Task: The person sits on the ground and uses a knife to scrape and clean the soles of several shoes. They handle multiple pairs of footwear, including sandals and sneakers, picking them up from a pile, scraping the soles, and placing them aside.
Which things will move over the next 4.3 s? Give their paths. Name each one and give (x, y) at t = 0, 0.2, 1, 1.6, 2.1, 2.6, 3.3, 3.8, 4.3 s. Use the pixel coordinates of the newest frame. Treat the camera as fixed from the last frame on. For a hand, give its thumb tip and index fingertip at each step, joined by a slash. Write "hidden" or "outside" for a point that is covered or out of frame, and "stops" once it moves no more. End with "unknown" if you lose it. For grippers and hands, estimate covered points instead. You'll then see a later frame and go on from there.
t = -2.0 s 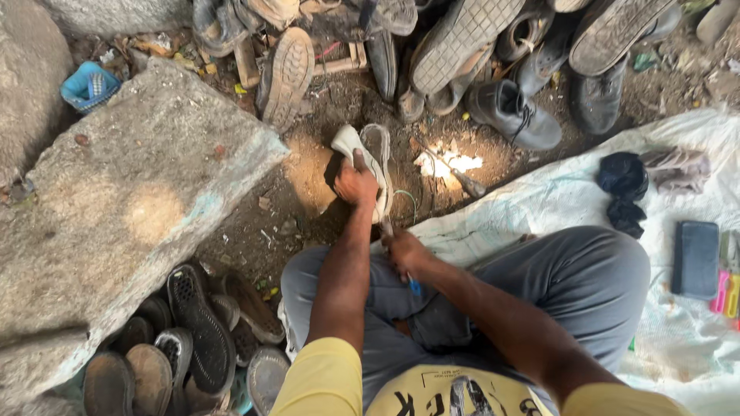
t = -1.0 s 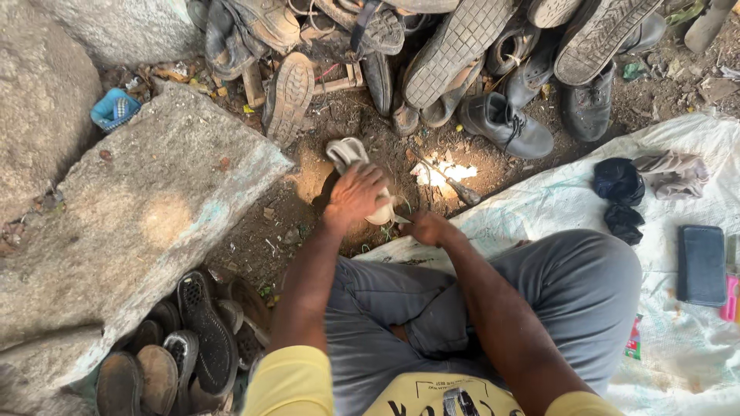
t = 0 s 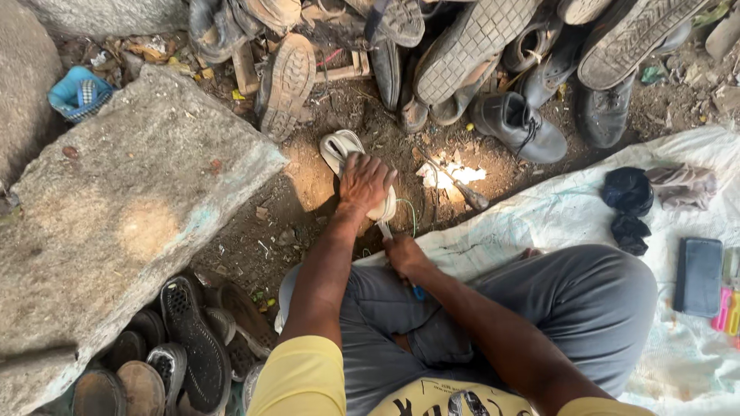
blue-handled knife: (398, 253) (409, 236) (403, 236) (415, 196) (404, 220) (409, 224) (651, 138) (427, 195) (419, 195)
white shoe upper: (362, 177) (346, 179) (352, 185) (360, 183) (359, 179) (356, 171) outside hidden hidden
white-rimmed shoe sole: (357, 178) (350, 188) (355, 190) (363, 189) (366, 187) (373, 189) (360, 186) (353, 189) (353, 189)
left hand: (393, 171)/(379, 174) (386, 160)/(362, 171) (380, 167)/(362, 168) (378, 164)/(356, 165) (372, 153)/(355, 165) (363, 144)/(354, 163) (354, 191)/(350, 179) (355, 198)/(343, 189) (365, 203)/(340, 167)
right hand: (387, 240)/(389, 250) (397, 225)/(400, 235) (392, 218)/(394, 229) (409, 192)/(415, 201) (391, 212)/(394, 211) (393, 207)/(396, 213) (687, 117)/(704, 104) (416, 201)/(419, 192) (415, 195)/(406, 183)

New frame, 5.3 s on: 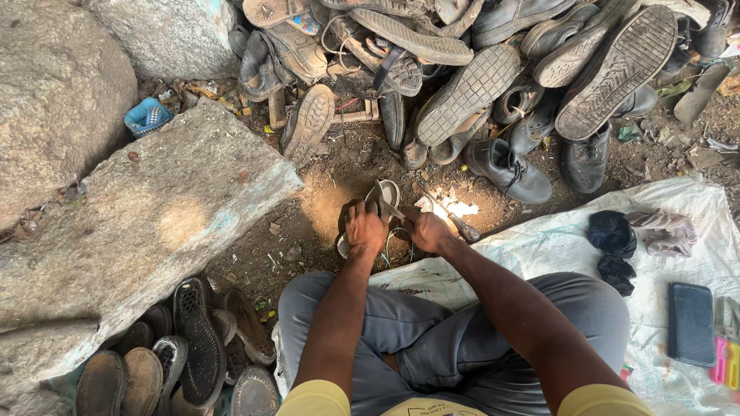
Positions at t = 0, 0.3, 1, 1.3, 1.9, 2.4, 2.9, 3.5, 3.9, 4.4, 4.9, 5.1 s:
blue-handled knife: (408, 221) (420, 205) (615, 204) (556, 181) (532, 175) (474, 204) (466, 196) (459, 225) (445, 221) (430, 224) stops
white-rimmed shoe sole: (369, 217) (377, 220) (380, 223) (356, 208) outside hidden hidden hidden hidden hidden hidden hidden
thin tan insole: (375, 202) (352, 194) (695, 171) hidden hidden hidden hidden hidden hidden hidden hidden hidden
small dark gray shoe: (392, 119) (392, 119) (392, 119) (392, 119) (392, 119) (401, 114) (390, 173) (394, 201) (378, 196) stops
left hand: (386, 205)/(372, 204) (356, 195)/(353, 199) (380, 249)/(358, 214) (364, 240)/(331, 215) (169, 385)/(125, 395) (411, 133)/(389, 138) (399, 199)/(383, 186) (389, 205)/(398, 169) (383, 214)/(363, 190) (389, 218)/(371, 191) (393, 212)/(377, 202) (387, 206)/(377, 203)
right hand: (406, 221)/(406, 222) (399, 202)/(405, 189) (667, 161)/(652, 161) (545, 163)/(547, 155) (521, 166)/(517, 156) (474, 206)/(470, 193) (466, 201)/(460, 202) (458, 221)/(454, 216) (443, 225)/(443, 222) (426, 223)/(426, 221) (420, 222)/(421, 217) (420, 225)/(423, 220)

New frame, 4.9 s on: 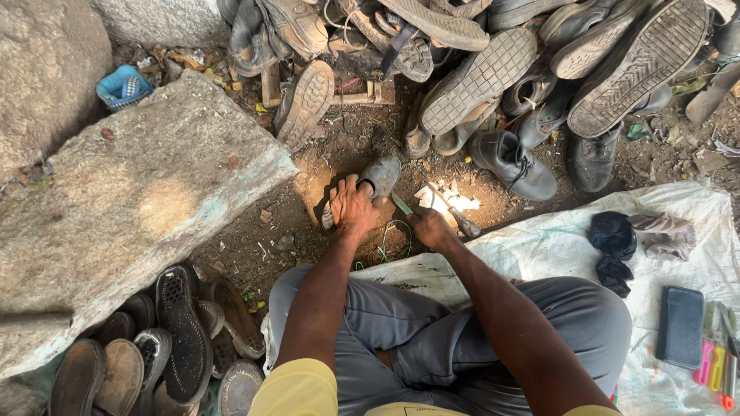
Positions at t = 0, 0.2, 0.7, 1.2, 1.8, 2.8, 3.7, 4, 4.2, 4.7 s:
blue-handled knife: (414, 216) (414, 216) (414, 218) (415, 215) (407, 214) (394, 240) (389, 243) (382, 251) (382, 246) (376, 264)
left hand: (381, 205)/(365, 193) (376, 198)/(365, 193) (379, 194)/(367, 190) (380, 194)/(367, 190) (379, 200)/(369, 195) (380, 192)/(372, 190) (379, 195)/(369, 191) (379, 190)/(367, 190) (383, 188)/(373, 189) (383, 182)/(369, 183)
right hand: (409, 216)/(411, 210) (409, 218)/(412, 213) (410, 217)/(410, 215) (408, 213)/(411, 210) (400, 211)/(398, 201) (383, 222)/(379, 231) (380, 227)/(374, 224) (374, 239)/(370, 234) (375, 237)/(373, 227) (370, 251)/(370, 240)

